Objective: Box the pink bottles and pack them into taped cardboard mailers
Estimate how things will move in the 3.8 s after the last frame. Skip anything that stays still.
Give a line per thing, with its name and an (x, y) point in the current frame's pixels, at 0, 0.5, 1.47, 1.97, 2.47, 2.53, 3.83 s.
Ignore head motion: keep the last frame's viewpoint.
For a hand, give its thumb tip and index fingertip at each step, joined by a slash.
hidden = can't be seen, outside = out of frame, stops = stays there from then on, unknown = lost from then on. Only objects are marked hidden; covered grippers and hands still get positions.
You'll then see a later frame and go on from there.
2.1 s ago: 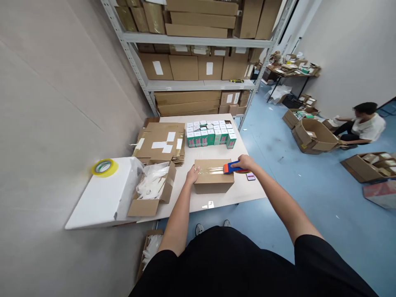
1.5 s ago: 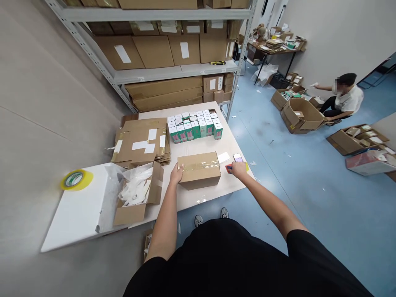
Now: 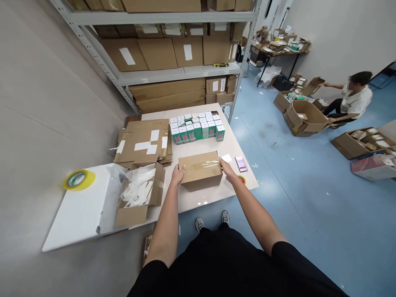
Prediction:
taped cardboard mailer box: (200, 169) (201, 166) (196, 163) stops
white adhesive label: (226, 158) (226, 158) (226, 158) (224, 158) (224, 158) (224, 158) (214, 158)
left hand: (185, 165)/(183, 163) (187, 181)/(181, 173) (194, 167)/(192, 160) (223, 160)/(220, 157) unknown
right hand: (219, 159)/(216, 162) (216, 171)/(218, 173) (218, 164)/(221, 158) (228, 162)/(228, 158) (227, 166)/(224, 160) (227, 164)/(225, 159) (222, 154)/(221, 156)

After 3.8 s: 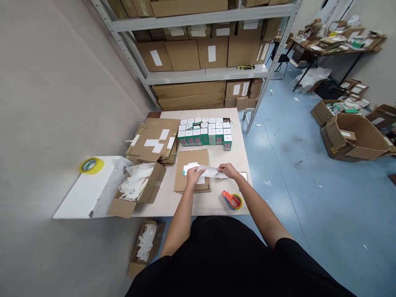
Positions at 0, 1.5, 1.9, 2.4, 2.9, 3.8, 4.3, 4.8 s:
white adhesive label: (209, 172) (194, 161) (196, 163) (195, 164) (202, 174) (198, 164) (192, 171) (153, 185)
left hand: (204, 169)/(201, 173) (196, 167)/(195, 166) (198, 169)/(196, 168) (197, 170)/(195, 170) (204, 173)/(202, 171) (203, 173)/(201, 169) (197, 176)/(197, 177) (141, 193)/(149, 195)
right hand: (218, 169)/(217, 172) (208, 172)/(207, 172) (208, 174)/(209, 174) (207, 173)/(208, 175) (207, 172)/(208, 173) (204, 172)/(204, 174) (198, 176)/(200, 174) (193, 174)/(195, 175)

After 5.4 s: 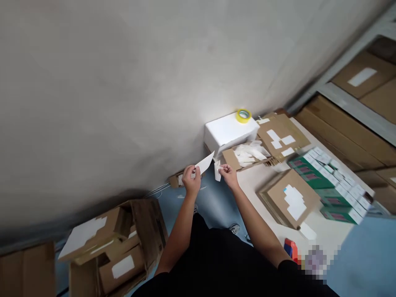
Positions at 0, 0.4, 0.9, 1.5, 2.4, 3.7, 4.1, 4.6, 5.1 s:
white adhesive label: (205, 163) (158, 169) (156, 169) (164, 162) (286, 182) (275, 187) stops
label backing paper: (217, 170) (181, 170) hidden hidden hidden hidden hidden hidden hidden
left hand: (197, 167)/(198, 169) (154, 175)/(156, 174) (152, 171)/(155, 171) (163, 167)/(166, 167) (278, 189)/(269, 183) (267, 187)/(267, 186) (266, 187)/(267, 186) (266, 187)/(265, 185) (274, 193)/(279, 190)
right hand: (219, 170)/(221, 169) (182, 168)/(185, 169) unknown

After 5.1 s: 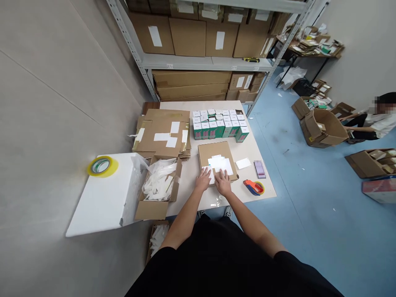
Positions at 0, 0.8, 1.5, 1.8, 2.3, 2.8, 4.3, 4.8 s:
taped cardboard mailer box: (217, 163) (205, 162) (212, 167) (212, 166) (199, 186) (193, 238) outside outside
white adhesive label: (209, 175) (194, 171) hidden hidden hidden hidden hidden hidden
left hand: (212, 177)/(213, 170) (198, 173)/(194, 168) (204, 183)/(198, 167) (208, 184)/(200, 168) (210, 218)/(187, 201) outside/(183, 285) unknown
right hand: (216, 181)/(215, 175) (221, 174)/(226, 166) (223, 179)/(224, 167) (228, 177)/(225, 164) (227, 190)/(216, 176) (228, 244)/(209, 229) outside outside

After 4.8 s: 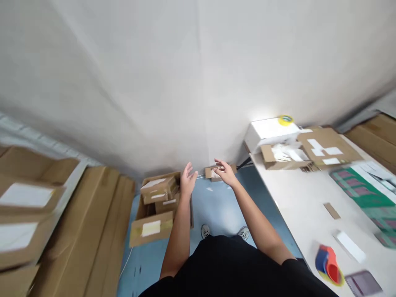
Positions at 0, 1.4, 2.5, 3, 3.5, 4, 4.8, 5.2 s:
orange and blue tape dispenser: (329, 265) (329, 265) (353, 254) outside outside outside outside outside
left hand: (198, 170)/(190, 162) (362, 202)/(365, 197) (364, 231)/(363, 230) outside outside outside outside outside
right hand: (214, 170)/(213, 160) (364, 225)/(382, 234) (350, 253)/(354, 254) outside outside unknown

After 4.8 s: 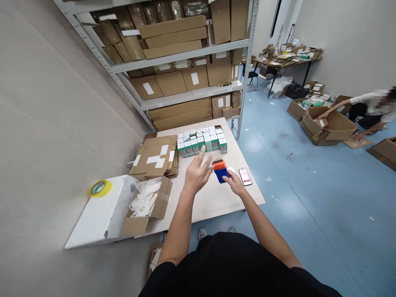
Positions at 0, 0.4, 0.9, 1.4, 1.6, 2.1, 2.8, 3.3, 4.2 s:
orange and blue tape dispenser: (220, 171) (201, 165) (145, 186) (104, 210) (102, 214) (98, 211) stops
left hand: (214, 168)/(211, 155) (175, 173)/(164, 160) (105, 207)/(97, 200) (61, 249)/(57, 245) (53, 258)/(51, 254) (81, 223)/(85, 217) (169, 160)/(170, 154) (207, 145)/(208, 142) unknown
right hand: (223, 176)/(220, 172) (204, 171)/(204, 168) (148, 192)/(151, 189) (108, 214)/(108, 211) (105, 218)/(105, 215) (122, 204)/(117, 199) (191, 159)/(192, 154) (223, 144)/(224, 140) (220, 145)/(220, 142)

